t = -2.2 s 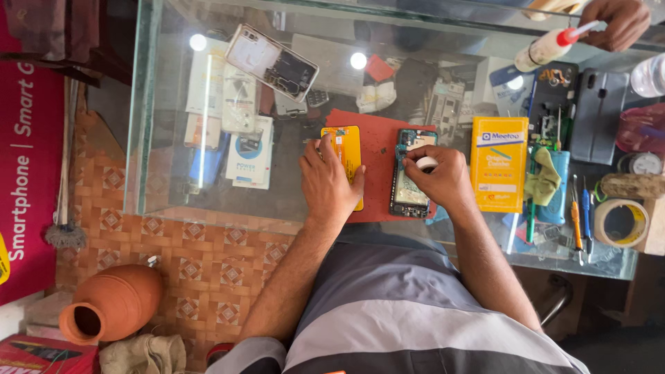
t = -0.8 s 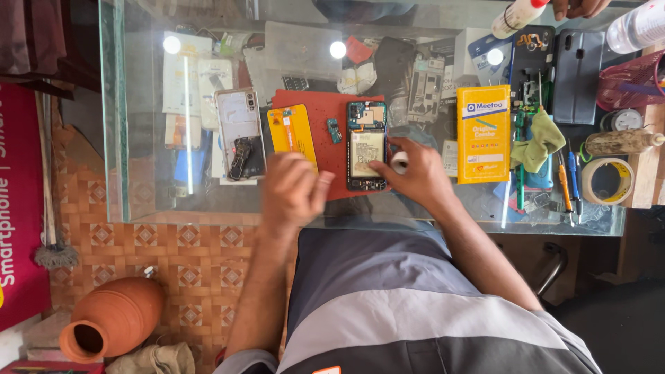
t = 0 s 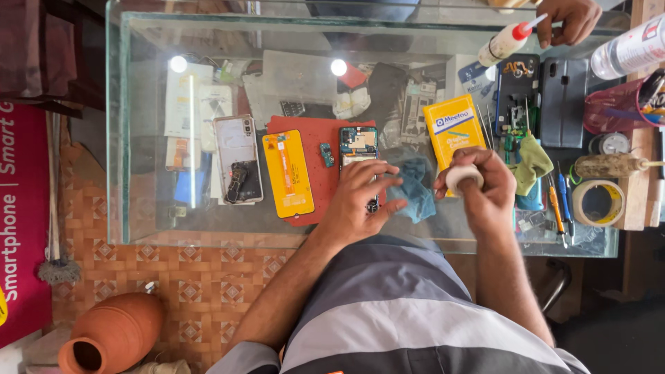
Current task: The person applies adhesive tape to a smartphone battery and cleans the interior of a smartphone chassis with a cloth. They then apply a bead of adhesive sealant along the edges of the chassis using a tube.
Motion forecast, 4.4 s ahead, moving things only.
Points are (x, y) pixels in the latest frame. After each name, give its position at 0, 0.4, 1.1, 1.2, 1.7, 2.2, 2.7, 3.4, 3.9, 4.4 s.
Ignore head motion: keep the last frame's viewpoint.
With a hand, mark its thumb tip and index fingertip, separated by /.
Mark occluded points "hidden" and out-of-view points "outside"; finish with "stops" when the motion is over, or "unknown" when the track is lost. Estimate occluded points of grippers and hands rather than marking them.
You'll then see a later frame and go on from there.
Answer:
small white tape roll: (463, 179) (427, 189) (419, 197) (417, 202) (427, 223) (398, 211) (394, 213) (402, 224) (398, 227) (414, 247)
yellow Meetoo box: (457, 138) (457, 138) (457, 138) (457, 138) (457, 138) (457, 138) (457, 138) (468, 183) (483, 133) (483, 133)
left hand: (407, 207)/(399, 180) (413, 199)/(415, 176) (422, 232)/(418, 196) (428, 227)/(419, 207) (426, 228)/(429, 217) (411, 213)/(403, 208) (407, 215)/(395, 211) (413, 227)/(405, 217) (410, 231)/(399, 223) (416, 252)/(422, 246)
right hand: (463, 176)/(461, 162) (431, 199)/(442, 175) (439, 196)/(441, 192) (437, 197)/(441, 194) (456, 211)/(465, 215) (435, 269)/(421, 242) (465, 269)/(509, 256) (433, 249)/(472, 222) (464, 247)/(490, 232) (452, 242)/(432, 227)

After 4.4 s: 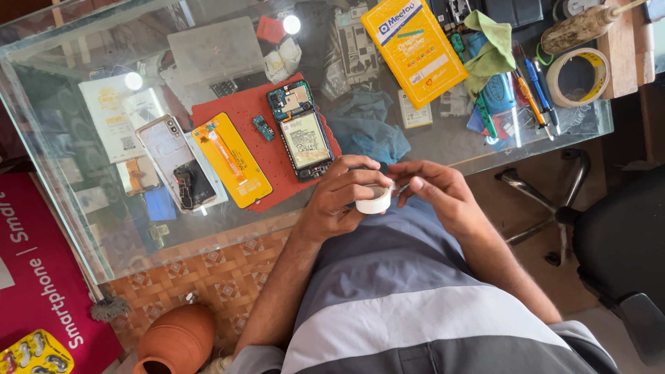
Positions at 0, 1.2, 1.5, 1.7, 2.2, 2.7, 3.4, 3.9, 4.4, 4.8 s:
small white tape roll: (373, 201) (405, 165) (408, 165) (410, 168) (411, 163) (408, 167) (403, 163) (401, 159) stops
crusty brown nozzle bottle: (577, 29) (577, 29) (577, 29) (577, 29) (577, 29) (577, 29) (577, 29) (577, 29) outside outside
left hand: (379, 203)/(378, 196) (400, 175)/(408, 155) (401, 175)/(417, 146) (403, 178)/(420, 149) (401, 177)/(419, 149) (396, 176)/(418, 152) (393, 172)/(415, 151) (403, 171)/(413, 147) stops
right hand: (414, 179)/(393, 169) (449, 146)/(473, 152) (445, 171)/(448, 143) (432, 182)/(438, 147) (447, 179)/(448, 147) (410, 191)/(405, 169) (452, 173)/(449, 142) (554, 47)/(625, 8) (590, 26)/outside (560, 30)/(567, 14)

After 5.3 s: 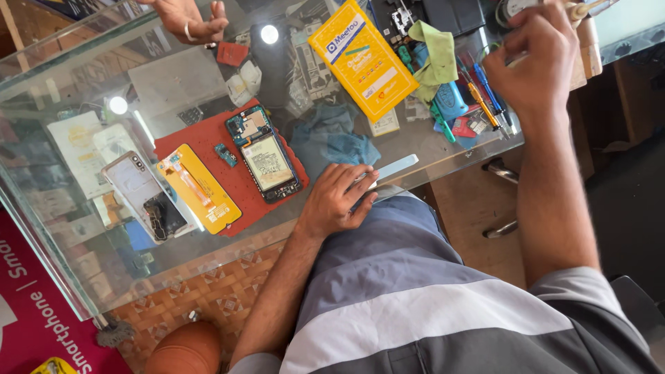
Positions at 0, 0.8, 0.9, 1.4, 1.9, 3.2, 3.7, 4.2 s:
small white tape roll: (370, 184) (367, 183) (366, 185) (366, 184) (368, 184) (364, 186) (349, 190) (331, 188)
left hand: (374, 194)/(376, 173) (371, 198)/(372, 174) (372, 198)/(373, 175) (370, 197)/(371, 173) (362, 193)/(372, 170) (366, 193)/(367, 179) (352, 194)/(353, 180) (335, 192)/(332, 183)
right hand: (508, 49)/(513, 53) (413, 172)/(413, 161) (409, 172)/(410, 166) (406, 180)/(407, 175) (381, 188)/(385, 185) (428, 163)/(419, 154) (435, 164)/(431, 159) (422, 151)/(423, 140)

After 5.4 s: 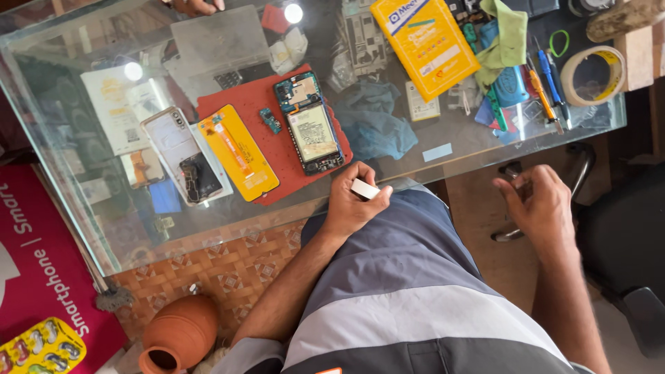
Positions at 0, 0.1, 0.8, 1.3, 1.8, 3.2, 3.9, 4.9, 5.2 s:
small white tape roll: (365, 189) (364, 188) (395, 109) (389, 97) (362, 94) stops
yellow-backed phone display panel: (239, 153) (239, 153) (239, 153) (239, 153) (233, 157) (287, 177) (362, 190) (355, 189) (343, 182)
white adhesive tape strip: (437, 152) (437, 152) (437, 152) (437, 152) (437, 152) (440, 159) (402, 105) (359, 165) (356, 155)
left hand: (392, 189)/(372, 187) (392, 189)/(372, 185) (408, 118)/(394, 102) (405, 117)/(386, 78) (238, 137)/(190, 142) (274, 143)/(252, 113) (355, 136)/(382, 148) (357, 161)/(350, 157) (356, 161)/(346, 158)
right hand: (503, 183)/(519, 182) (508, 195)/(523, 176) (531, 198)/(530, 195) (481, 150)/(482, 140) (456, 159)/(455, 146) (457, 154)/(459, 150) (420, 108)/(411, 112) (409, 174)/(420, 126) (362, 176)/(383, 143)

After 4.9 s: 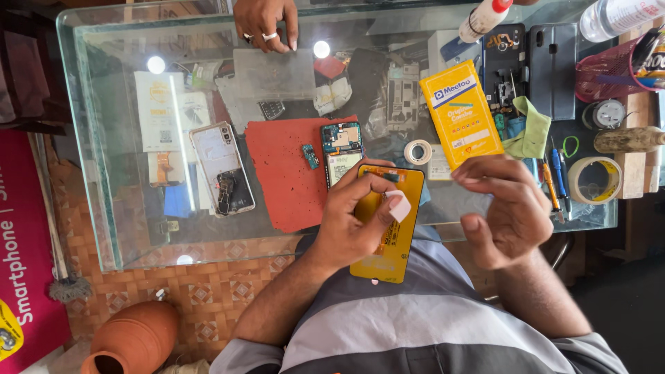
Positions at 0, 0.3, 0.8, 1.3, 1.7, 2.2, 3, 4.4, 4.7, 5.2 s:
yellow-backed phone display panel: (388, 224) (383, 216) (403, 241) (395, 244) (394, 248) stops
white adhesive tape strip: (398, 205) (403, 196) (418, 188) (397, 192) (398, 196) (396, 204) (395, 205) (395, 205) (392, 205) (398, 205)
left hand: (400, 201)/(393, 196) (405, 201)/(395, 196) (414, 227)/(394, 167) (377, 208)/(383, 191) (375, 206)/(377, 199) (376, 208)/(377, 206) (373, 209)/(374, 208) (372, 211)/(375, 211) (369, 214)/(377, 209) (378, 214)/(378, 211)
right hand: (454, 223)/(469, 185) (407, 215)/(433, 191) (421, 190)/(431, 187) (408, 194)/(415, 193) (407, 199)/(413, 198) (417, 213)/(414, 208) (410, 215)/(408, 200) (418, 207)/(418, 201) (416, 211)/(416, 203) (422, 210)/(416, 199)

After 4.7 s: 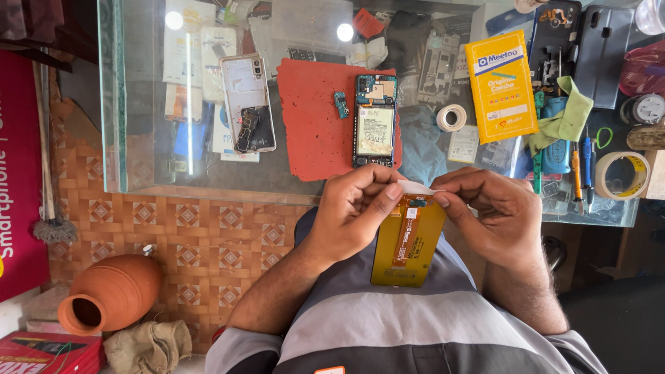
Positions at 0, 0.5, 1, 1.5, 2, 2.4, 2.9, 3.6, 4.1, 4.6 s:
white adhesive tape strip: (418, 188) (424, 189) stops
left hand: (395, 192)/(403, 189) (405, 194)/(404, 191) (405, 194)/(404, 193) (407, 196)/(406, 193) (404, 193)/(408, 195) (409, 198)/(407, 194) (411, 196)/(411, 193) (411, 193)/(411, 190) (411, 197)/(410, 193) (403, 197)/(409, 187)
right hand: (442, 198)/(444, 189) (448, 198)/(444, 186) (452, 199)/(448, 188) (453, 196)/(450, 189) (451, 198)/(452, 189) (456, 205)/(454, 195) (456, 199)/(455, 193) (457, 199)/(456, 192) (456, 202)/(454, 194) (452, 203)/(452, 195)

